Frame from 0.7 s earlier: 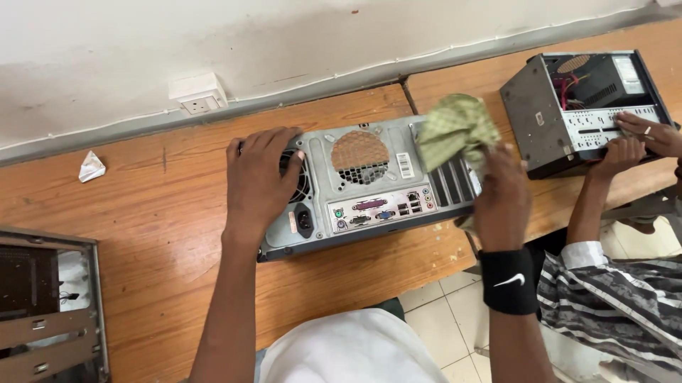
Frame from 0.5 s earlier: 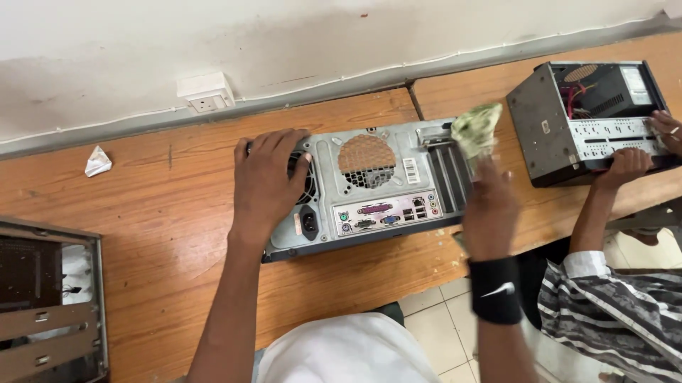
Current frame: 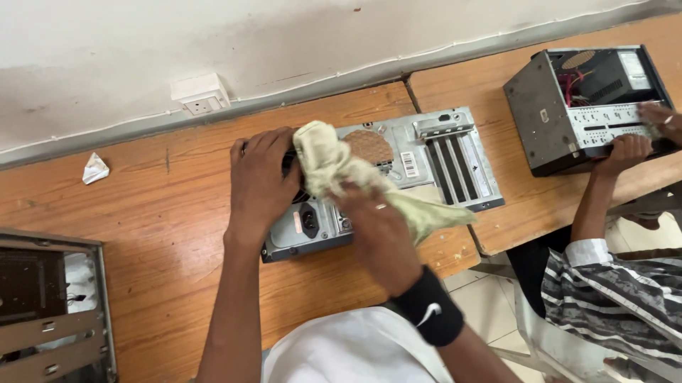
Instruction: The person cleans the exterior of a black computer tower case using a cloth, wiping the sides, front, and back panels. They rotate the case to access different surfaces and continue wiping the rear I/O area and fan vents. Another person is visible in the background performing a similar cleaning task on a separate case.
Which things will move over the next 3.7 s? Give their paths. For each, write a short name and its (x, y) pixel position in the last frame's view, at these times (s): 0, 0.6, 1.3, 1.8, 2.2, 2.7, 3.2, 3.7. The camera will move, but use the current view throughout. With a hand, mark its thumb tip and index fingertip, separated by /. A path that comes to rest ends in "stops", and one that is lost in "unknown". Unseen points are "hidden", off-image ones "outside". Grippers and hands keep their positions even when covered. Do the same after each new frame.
light green checked cloth: (368, 181) (444, 164) (388, 182) (411, 170) (378, 180) (431, 165) (352, 178) (431, 159)
left hand: (301, 159)/(297, 130) (304, 155)/(300, 130) (304, 148)/(299, 134) (303, 148)/(299, 129) (300, 148)/(297, 128) (280, 144)/(279, 128) (270, 144)/(271, 136) (273, 144)/(272, 141)
right hand: (360, 221)/(328, 193) (420, 191)/(414, 164) (321, 199)/(329, 153) (342, 170)/(361, 126) (323, 221)/(320, 181) (396, 194)/(400, 157) (322, 231)/(320, 189) (418, 197)/(425, 167)

